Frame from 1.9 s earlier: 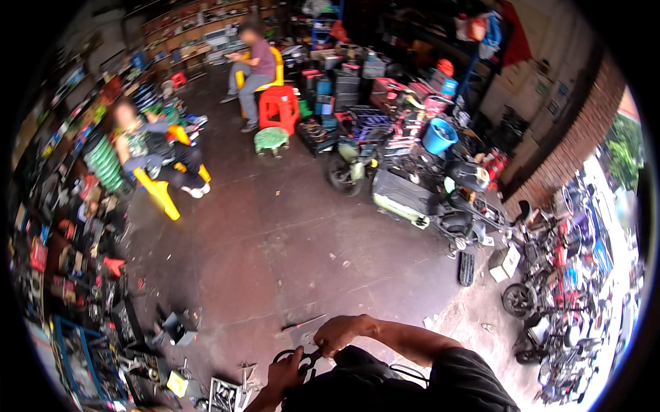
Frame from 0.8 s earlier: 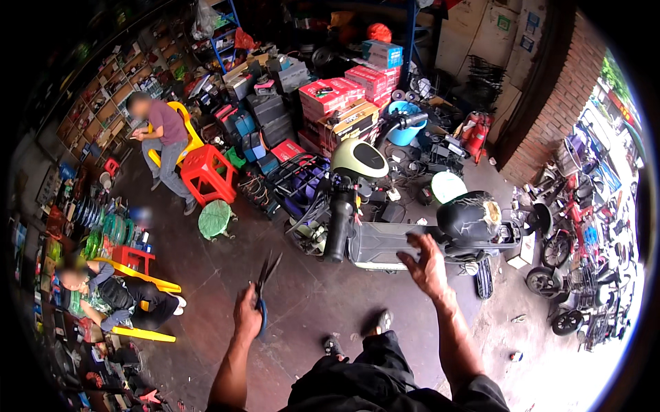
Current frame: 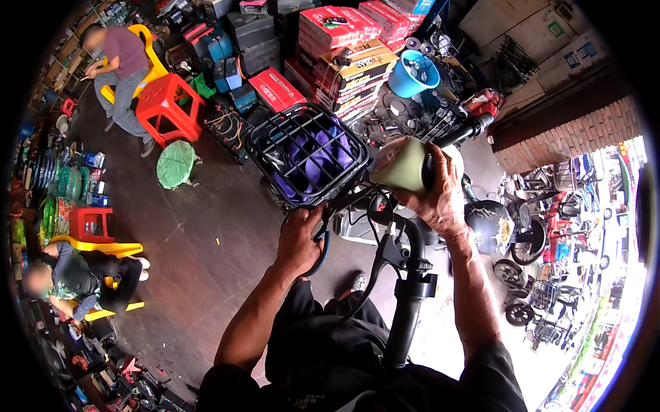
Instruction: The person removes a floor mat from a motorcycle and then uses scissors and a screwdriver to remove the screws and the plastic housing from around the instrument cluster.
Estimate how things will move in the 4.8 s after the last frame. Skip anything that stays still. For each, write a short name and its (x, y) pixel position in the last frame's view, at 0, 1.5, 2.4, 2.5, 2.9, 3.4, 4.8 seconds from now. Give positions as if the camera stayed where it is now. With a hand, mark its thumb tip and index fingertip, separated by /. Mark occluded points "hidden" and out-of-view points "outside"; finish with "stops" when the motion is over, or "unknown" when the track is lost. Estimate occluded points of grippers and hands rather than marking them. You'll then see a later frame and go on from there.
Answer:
blue-handled scissors: (325, 225) (335, 229) (340, 201) (341, 205) (342, 205) (354, 213) (328, 189)
pale green plastic instrument housing: (406, 165) (404, 163) (416, 151) (416, 151) (412, 154) (416, 155) (418, 159)
scooter handlebar assembly with basket: (410, 196) (405, 200) (418, 188) (418, 185) (415, 183) (416, 184) (410, 186)
left hand: (320, 237)/(322, 203) (327, 240)/(334, 209) (340, 213)/(348, 189) (344, 223)/(354, 194) (340, 216)/(346, 190) (355, 222)/(359, 192) (319, 197)/(337, 176)
right hand: (402, 194)/(431, 144) (401, 194)/(434, 145) (405, 168)/(444, 143) (407, 171)/(446, 145) (407, 173)/(443, 147) (408, 178)/(447, 149) (409, 186)/(449, 158)

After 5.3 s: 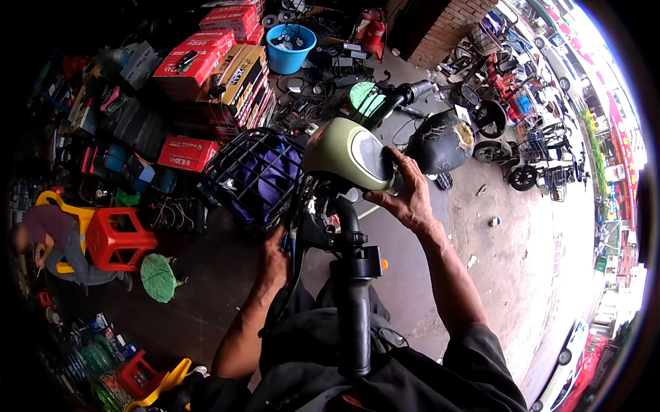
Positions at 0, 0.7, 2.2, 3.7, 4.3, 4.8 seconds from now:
blue-handled scissors: (290, 229) (276, 328) (370, 247) (372, 237) (384, 237) (391, 242)
scooter handlebar assembly with basket: (351, 185) (346, 172) (332, 158) (351, 169) stops
left hand: (296, 245)/(292, 217) (279, 321)/(272, 312) (378, 264)/(356, 245) (382, 242)/(366, 239) (393, 245)/(379, 237) (408, 239)/(383, 242)
right hand: (369, 198)/(389, 149) (372, 198)/(374, 143) (373, 108)/(361, 78) (376, 181)/(361, 142) (376, 155)/(356, 146) (392, 81)/(382, 63)

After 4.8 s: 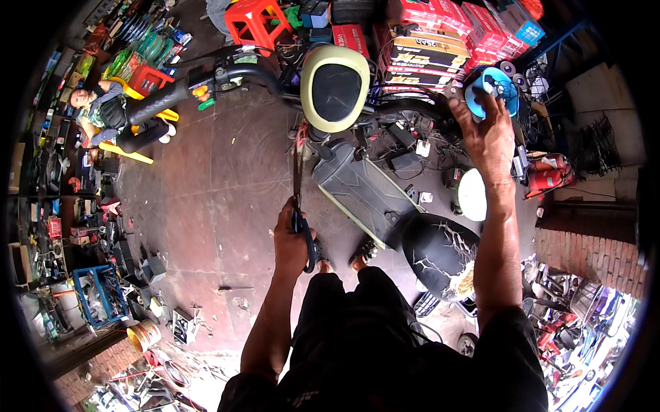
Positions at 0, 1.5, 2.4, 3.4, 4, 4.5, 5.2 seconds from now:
blue-handled scissors: (298, 206) (320, 195) (336, 190) (342, 171) (343, 177) (358, 181) (328, 198)
left hand: (309, 228)/(295, 196) (326, 228)/(336, 186) (341, 224)/(349, 185) (351, 202)/(353, 163) (352, 201)/(356, 166) (357, 209)/(363, 173) (322, 228)/(342, 193)
right hand: (454, 102)/(473, 93) (452, 138)/(464, 127) (457, 140)/(469, 129) (453, 142)/(469, 133) (360, 98)/(363, 109) (372, 97)/(368, 108) (379, 98)/(379, 107)

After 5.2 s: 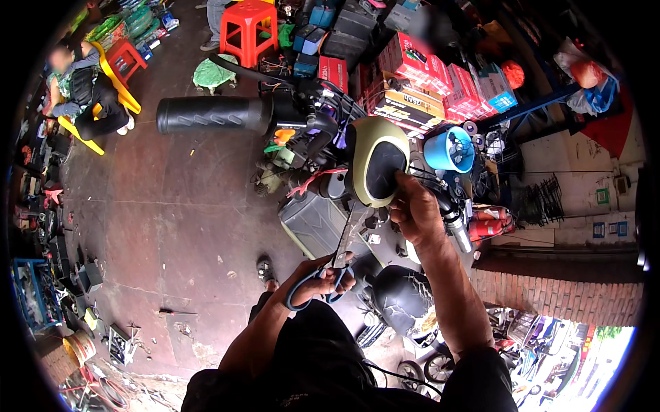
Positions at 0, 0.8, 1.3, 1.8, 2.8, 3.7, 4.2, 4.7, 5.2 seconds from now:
blue-handled scissors: (338, 257) (347, 267) (327, 259) (330, 255) (324, 257) (307, 247) (292, 267) (304, 246) (307, 240)
left hand: (335, 286)/(349, 253) (346, 293)/(363, 260) (326, 282)/(338, 250) (314, 282)/(344, 255) (307, 285)/(336, 264) (286, 262)/(323, 255) (292, 267)/(330, 259) (287, 262)/(322, 258) (289, 257)/(325, 246)
right hand: (402, 175)/(398, 181) (401, 172)/(397, 181) (403, 174)/(398, 183) (406, 174)/(396, 179) (398, 179)/(388, 184) stops

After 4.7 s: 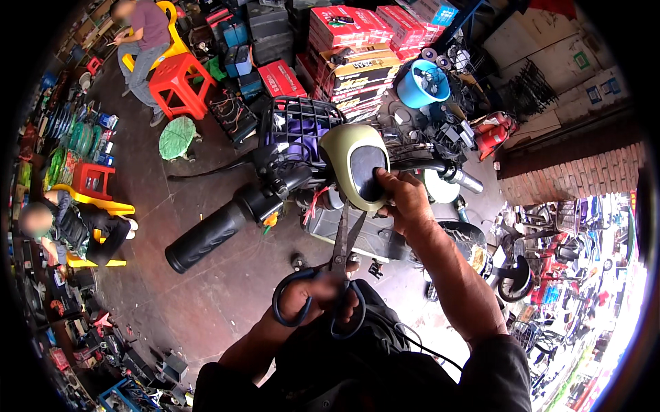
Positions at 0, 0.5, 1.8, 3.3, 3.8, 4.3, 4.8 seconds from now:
blue-handled scissors: (336, 268) (336, 258) (364, 251) (198, 244) (319, 123) (343, 141) (335, 143)
pale green plastic instrument housing: (357, 165) (358, 163) (359, 165) (347, 149) (373, 159) (376, 164) (381, 174)
scooter handlebar assembly with basket: (351, 175) (351, 175) (352, 172) (336, 172) (363, 187) (360, 191) (355, 190)
left hand: (329, 290)/(356, 267) (329, 280)/(353, 255) (358, 273)/(377, 247) (220, 238)/(218, 230) (322, 138)/(332, 126) (358, 142)/(361, 150) (339, 147)/(345, 150)
right hand: (379, 169)/(379, 178) (381, 167)/(380, 178) (385, 170)/(382, 178) (371, 127)/(370, 142) (390, 139)/(391, 151) (396, 144)/(397, 154) (407, 156)/(407, 167)

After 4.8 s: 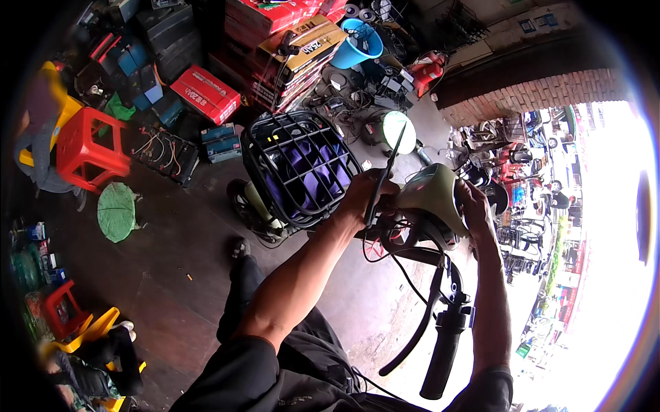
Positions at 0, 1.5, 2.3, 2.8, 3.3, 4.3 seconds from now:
blue-handled scissors: (384, 180) (402, 192) (366, 196) (362, 197) (363, 187) (339, 254)
pale green plastic instrument housing: (433, 198) (456, 219) (477, 222) (490, 222) (485, 235) (427, 184)
left hand: (396, 187)/(395, 184) (402, 205)/(407, 196) (356, 201)/(379, 200) (358, 191)/(369, 200) (361, 195)/(375, 191) (331, 276)/(336, 264)
right hand: (460, 183)/(451, 184) (432, 256)/(475, 202) (449, 264)/(476, 214) (463, 275)/(480, 231) (452, 273)/(467, 237) (414, 205)/(447, 167)

